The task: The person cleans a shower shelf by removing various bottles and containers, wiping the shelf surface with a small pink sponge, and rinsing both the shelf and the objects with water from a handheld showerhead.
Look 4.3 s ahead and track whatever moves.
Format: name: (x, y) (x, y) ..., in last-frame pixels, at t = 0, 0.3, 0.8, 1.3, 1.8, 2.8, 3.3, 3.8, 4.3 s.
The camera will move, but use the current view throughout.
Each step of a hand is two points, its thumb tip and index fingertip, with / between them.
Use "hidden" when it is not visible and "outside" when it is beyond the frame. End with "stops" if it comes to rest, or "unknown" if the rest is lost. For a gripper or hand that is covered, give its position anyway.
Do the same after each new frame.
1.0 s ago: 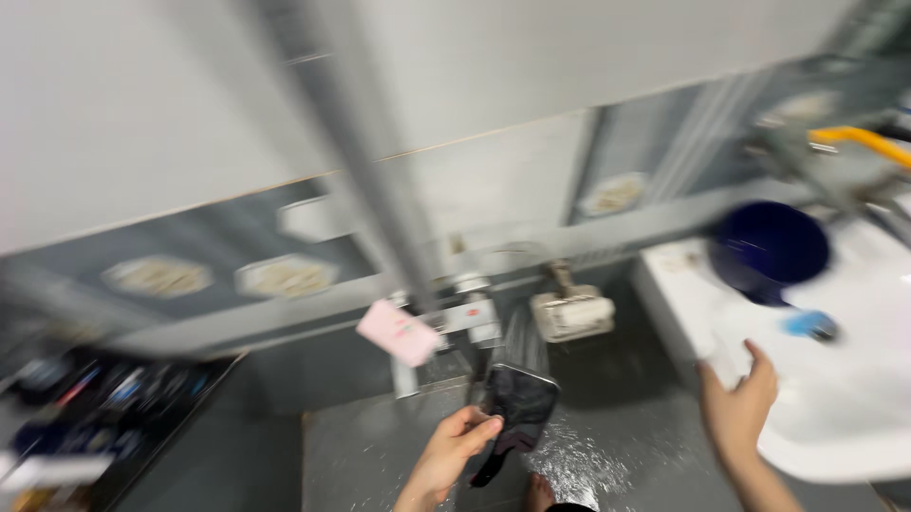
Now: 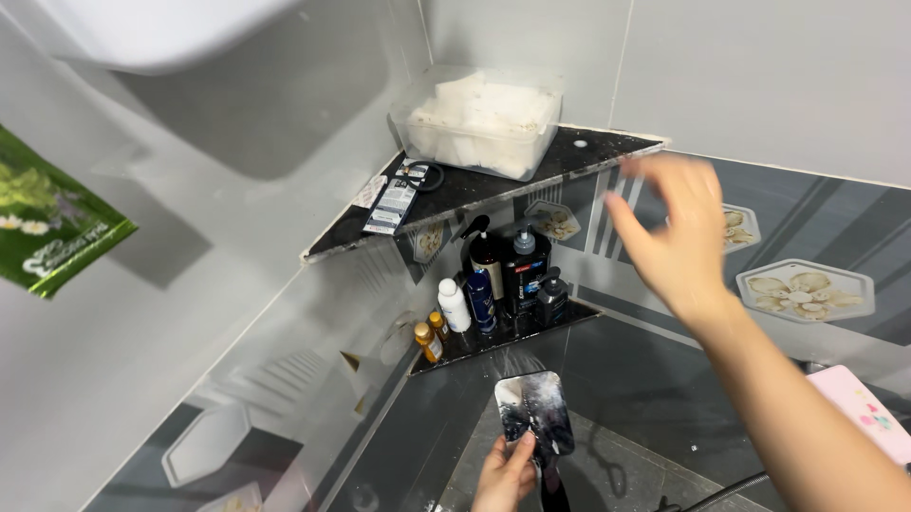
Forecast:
black handheld showerhead: (534, 414) (544, 415) (553, 413) (617, 445) (665, 447) (704, 493) (581, 459) (544, 444) (562, 435)
clear plastic container of white wipes: (480, 124) (480, 124) (495, 133) (708, 241) outside hidden hidden hidden hidden
dark blue and white sachets: (396, 198) (396, 198) (396, 198) (396, 198) (396, 198) (396, 198) (396, 198) (407, 183) (415, 190)
left hand: (528, 436)/(526, 438) (535, 434)/(533, 433) (542, 428)/(536, 428) (602, 461)/(588, 460) (658, 460)/(657, 431) outside (573, 486)/(575, 492) (534, 471)/(535, 461) (551, 465)/(552, 465)
right hand: (612, 202)/(628, 175) (498, 184)/(528, 100) (506, 186)/(551, 113) (716, 325)/(876, 213) outside outside (623, 349)/(625, 329) (371, 255)/(333, 192) (417, 228)/(374, 212)

